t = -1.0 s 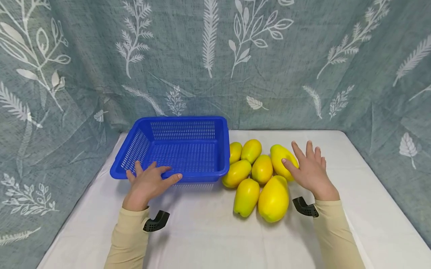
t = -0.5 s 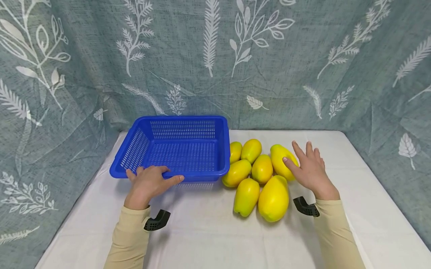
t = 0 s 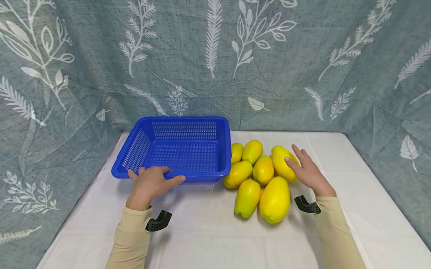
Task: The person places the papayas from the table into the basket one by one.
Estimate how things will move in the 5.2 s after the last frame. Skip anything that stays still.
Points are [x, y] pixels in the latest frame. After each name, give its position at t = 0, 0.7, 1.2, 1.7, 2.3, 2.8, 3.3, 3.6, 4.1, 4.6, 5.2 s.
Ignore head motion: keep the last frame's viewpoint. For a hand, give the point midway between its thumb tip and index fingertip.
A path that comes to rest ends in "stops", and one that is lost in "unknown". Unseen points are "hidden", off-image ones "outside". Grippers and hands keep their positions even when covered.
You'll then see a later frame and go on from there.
large yellow papaya: [285, 163] [285, 164] [294, 162] [241, 161] [181, 160] [178, 162] stops

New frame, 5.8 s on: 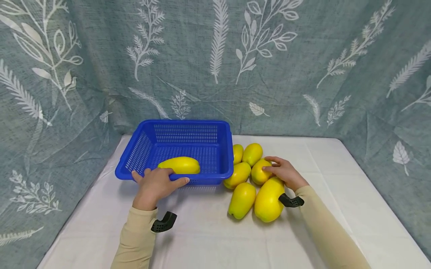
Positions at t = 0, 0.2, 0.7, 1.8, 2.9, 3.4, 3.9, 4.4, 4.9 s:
small orange-yellow papaya: [261, 172] [261, 172] [261, 172] [274, 150] [203, 162] [190, 166] [181, 165] stops
right hand: [253, 162] [252, 162] [251, 163] [266, 142] [193, 154] [183, 165] [188, 158] [257, 145] [288, 166]

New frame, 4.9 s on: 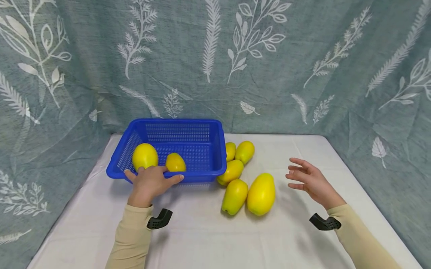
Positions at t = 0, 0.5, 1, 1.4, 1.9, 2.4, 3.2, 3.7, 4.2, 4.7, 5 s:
large plump yellow papaya: [261, 194] [261, 194] [260, 194] [260, 193] [264, 191] [271, 152] [207, 144] [196, 157] [185, 160] stops
right hand: [278, 163] [272, 177] [255, 180] [253, 181] [258, 176] [264, 138] [199, 131] [185, 147] [181, 156] [195, 144] [234, 126]

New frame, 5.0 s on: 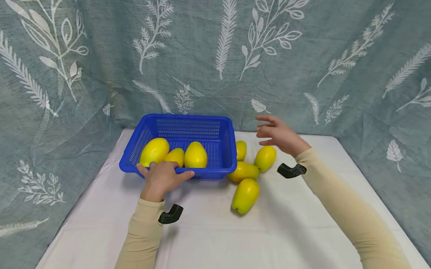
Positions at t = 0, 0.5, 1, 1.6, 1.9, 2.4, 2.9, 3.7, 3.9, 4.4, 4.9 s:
small yellow-green papaya: [265, 158] [265, 158] [265, 158] [265, 158] [264, 158] [268, 150] [263, 124] [227, 133] [219, 143] [212, 154] [211, 155]
right hand: [246, 124] [276, 130] [271, 142] [255, 149] [254, 148] [259, 139] [254, 113] [218, 121] [209, 131] [201, 145] [199, 151]

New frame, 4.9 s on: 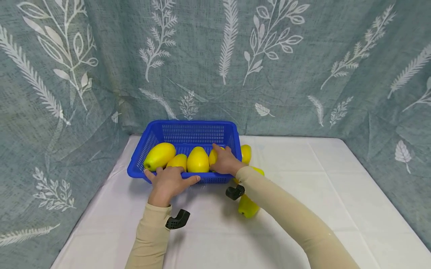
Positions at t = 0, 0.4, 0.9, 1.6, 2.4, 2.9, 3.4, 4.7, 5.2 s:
yellow papaya with green tip: [251, 175] [251, 175] [251, 175] [251, 175] [251, 175] [250, 175] [250, 175] [244, 142] [219, 136]
right hand: [204, 154] [201, 155] [208, 147] [271, 141] [242, 157] [235, 169] [236, 169] [237, 133] [211, 128]

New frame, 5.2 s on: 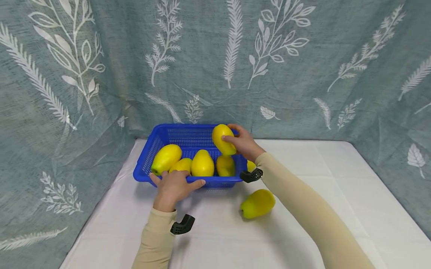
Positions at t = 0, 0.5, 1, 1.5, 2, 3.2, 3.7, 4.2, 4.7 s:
yellow papaya with green tip: [224, 140] [218, 146] [217, 151] stops
small yellow papaya: [251, 164] [251, 164] [251, 164] [251, 164] [251, 164] [252, 160] [252, 160] [257, 154] [264, 134]
right hand: [216, 132] [210, 139] [211, 146] [247, 136] [281, 147] [239, 151] [238, 151] [246, 145] [253, 128]

